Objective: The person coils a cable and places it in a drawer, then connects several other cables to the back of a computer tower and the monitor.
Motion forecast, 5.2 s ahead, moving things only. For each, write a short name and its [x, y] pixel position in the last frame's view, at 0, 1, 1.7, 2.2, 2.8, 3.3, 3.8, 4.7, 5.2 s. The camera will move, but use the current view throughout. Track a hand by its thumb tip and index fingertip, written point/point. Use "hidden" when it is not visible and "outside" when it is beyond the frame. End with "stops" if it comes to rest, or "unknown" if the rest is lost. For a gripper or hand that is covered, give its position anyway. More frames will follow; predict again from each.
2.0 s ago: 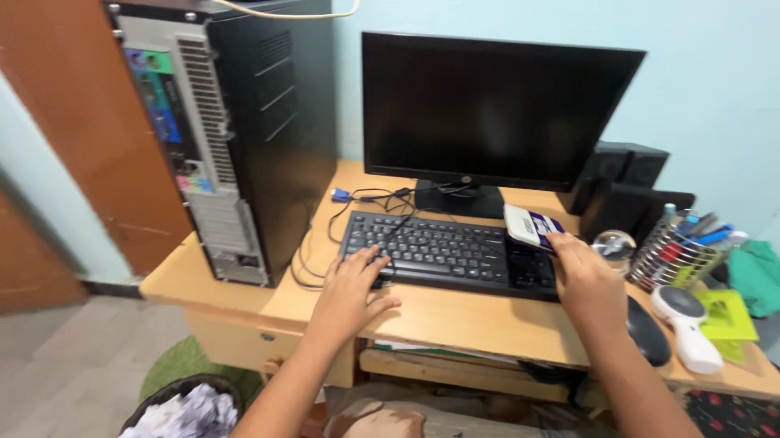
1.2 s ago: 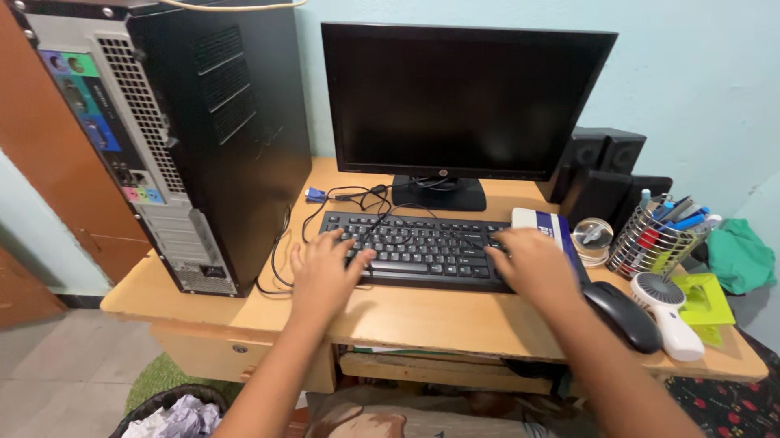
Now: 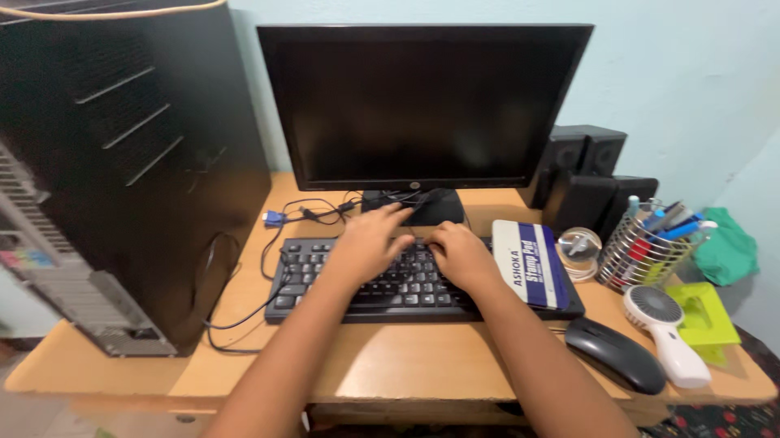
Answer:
blue and white stamp pad tin: [530, 264] [523, 294] [568, 328] [550, 274] [542, 281] [471, 378] [438, 375] [436, 363] [436, 363]
black computer mouse: [614, 354] [614, 354] [614, 354] [614, 354] [614, 354] [614, 354] [614, 354] [643, 322] [655, 297]
left hand: [409, 239]/[406, 209] [381, 232]/[368, 243] [458, 282]/[441, 248] [459, 276]/[448, 244] [461, 269]/[461, 236] [449, 253]/[443, 216] [448, 274]/[445, 245] [506, 259]/[494, 238] [527, 266]/[525, 265]
right hand: [432, 245]/[430, 241] [500, 294]/[505, 259] [526, 319]/[572, 275] [565, 233]/[570, 220] [588, 269]/[575, 249] [503, 379]/[515, 333] [444, 412]/[474, 354] [602, 307]/[614, 285] [617, 290]/[626, 273]

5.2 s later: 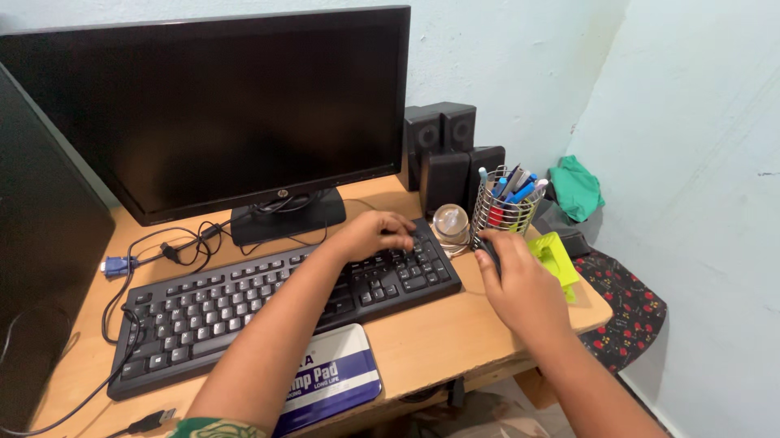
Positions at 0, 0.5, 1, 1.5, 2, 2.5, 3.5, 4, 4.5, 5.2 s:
black keyboard: [296, 302] [296, 302] [282, 308] [259, 313] [276, 305] [271, 293] [269, 296] [268, 286] [249, 274] [269, 277]
black computer mouse: [495, 262] [473, 263] [467, 269] [464, 285] [461, 304] stops
left hand: [410, 247]/[410, 246] [414, 217]/[409, 219] [414, 215]/[405, 215] [396, 216]/[380, 217] [359, 223]/[356, 227] [310, 252]/[292, 248] [300, 229]/[285, 239] [271, 234]/[259, 236] [257, 194]/[243, 193] [232, 219]/[239, 216]
right hand: [481, 255]/[487, 237] [461, 270]/[463, 248] [455, 279]/[459, 254] [415, 247]/[428, 227] [420, 231]/[419, 223] [426, 237]/[424, 221] [293, 262]/[302, 225] [316, 203]/[329, 222] [310, 183]/[326, 202] [320, 190]/[332, 198]

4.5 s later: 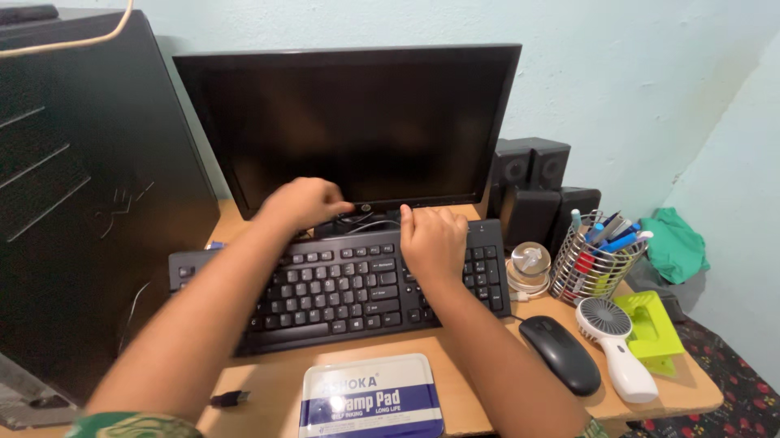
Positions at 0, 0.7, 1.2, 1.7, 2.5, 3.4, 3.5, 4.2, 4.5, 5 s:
black keyboard: [341, 287] [358, 293] [355, 307] [354, 304] [362, 306] [368, 303] stops
thin black USB mouse cable: [139, 292] [139, 292] [139, 292] [139, 292] [139, 292] [183, 282] [192, 276] [205, 266] [170, 308] [45, 393]
thick black USB keyboard cable: [207, 400] [207, 400] [186, 386] [173, 406] [211, 398] stops
left hand: [349, 210]/[336, 208] [320, 230]/[327, 228] [245, 274]/[249, 276] [176, 249]/[224, 263] [187, 337]/[189, 315] [190, 300]/[207, 266] [203, 287]/[216, 263] [201, 232]/[198, 227] [162, 333]/[164, 322] [48, 332]/[78, 283]
right hand: [403, 207]/[413, 227] [410, 215]/[419, 224] [409, 225]/[419, 233] [411, 222]/[422, 228] [392, 235]/[403, 235] [283, 382]/[265, 301] [284, 383]/[266, 301] [288, 382]/[272, 297] [294, 366]/[281, 289] [287, 356]/[288, 286]

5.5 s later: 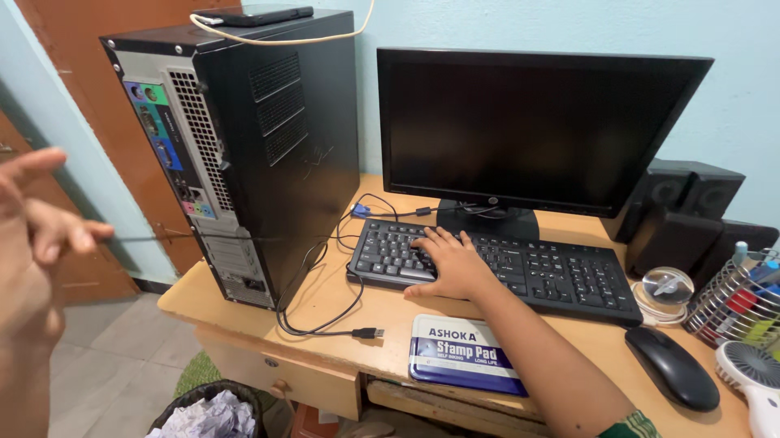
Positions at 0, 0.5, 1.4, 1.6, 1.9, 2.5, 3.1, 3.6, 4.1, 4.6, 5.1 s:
thin black USB mouse cable: [225, 237] [257, 346] [174, 300] [195, 304] [217, 308] [237, 320] [229, 282] [232, 286] [232, 284] [227, 280] [216, 283]
left hand: [6, 182]/[60, 174] [196, 298]/[186, 274] [138, 230]/[130, 215] [141, 231]/[134, 217] [162, 231]/[156, 220] [172, 255]/[169, 244] [157, 205]/[157, 197] [158, 199]/[154, 199] [161, 196]/[154, 194] [163, 200]/[156, 209] [296, 340]/[285, 319]
right hand: [407, 300]/[415, 245] [413, 280]/[415, 251] [200, 261]/[167, 214] [203, 240]/[167, 189] [211, 236]/[172, 175] [231, 226]/[194, 180] [232, 227]/[199, 181] [231, 227]/[197, 183] [231, 227]/[200, 183] [233, 230]/[198, 185] [371, 288]/[362, 272]

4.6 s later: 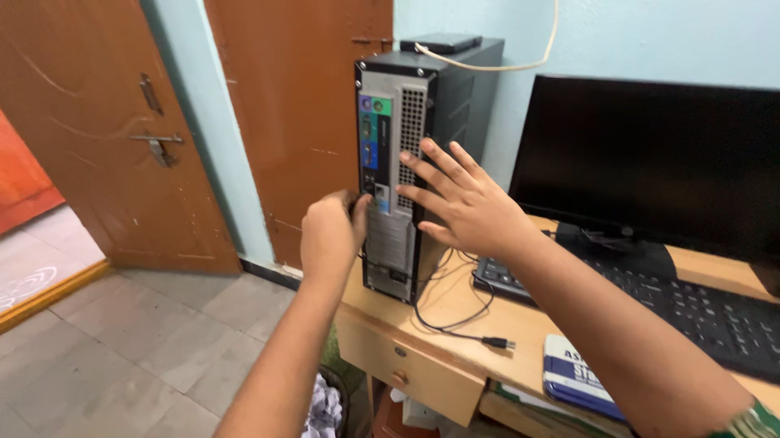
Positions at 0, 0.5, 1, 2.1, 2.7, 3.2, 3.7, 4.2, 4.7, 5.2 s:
thick black USB keyboard cable: [469, 319] [469, 319] [509, 312] [569, 333] [570, 230] [689, 277] [623, 297] [673, 180] [654, 187] [610, 241]
left hand: [368, 195]/[357, 202] [451, 332]/[441, 312] [469, 348]/[469, 314] [472, 265]/[476, 234] [511, 167]/[512, 151] [577, 226]/[586, 203] [533, 324]/[549, 318] [478, 238]/[480, 230] [479, 245]/[479, 243] [478, 223]/[477, 222]
right hand: [418, 226]/[399, 186] [512, 297]/[501, 281] [503, 320]/[507, 312] [584, 274]/[577, 265] [549, 330]/[558, 259] [552, 299]/[567, 253] [561, 314]/[555, 308] [637, 245]/[607, 244] [592, 261]/[589, 243] [579, 333]/[573, 262]

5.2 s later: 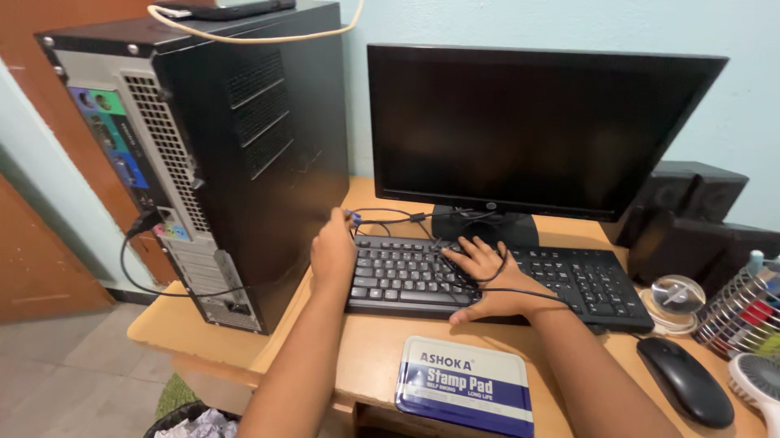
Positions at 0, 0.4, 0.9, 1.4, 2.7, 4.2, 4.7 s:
thick black USB keyboard cable: [457, 237] [419, 204] [435, 178] [443, 307] [443, 289] [310, 323] [234, 389]
left hand: [344, 221]/[345, 219] [351, 169]/[348, 172] [347, 142]/[343, 144] [347, 232]/[344, 239] [515, 350]/[522, 321] [163, 348]/[151, 329] [168, 361]/[173, 326]
right hand: [455, 328]/[446, 250] [454, 331]/[452, 250] [452, 321]/[453, 248] [451, 314]/[455, 250] [478, 248]/[465, 245] [329, 337]/[327, 327] [235, 322]/[226, 302]

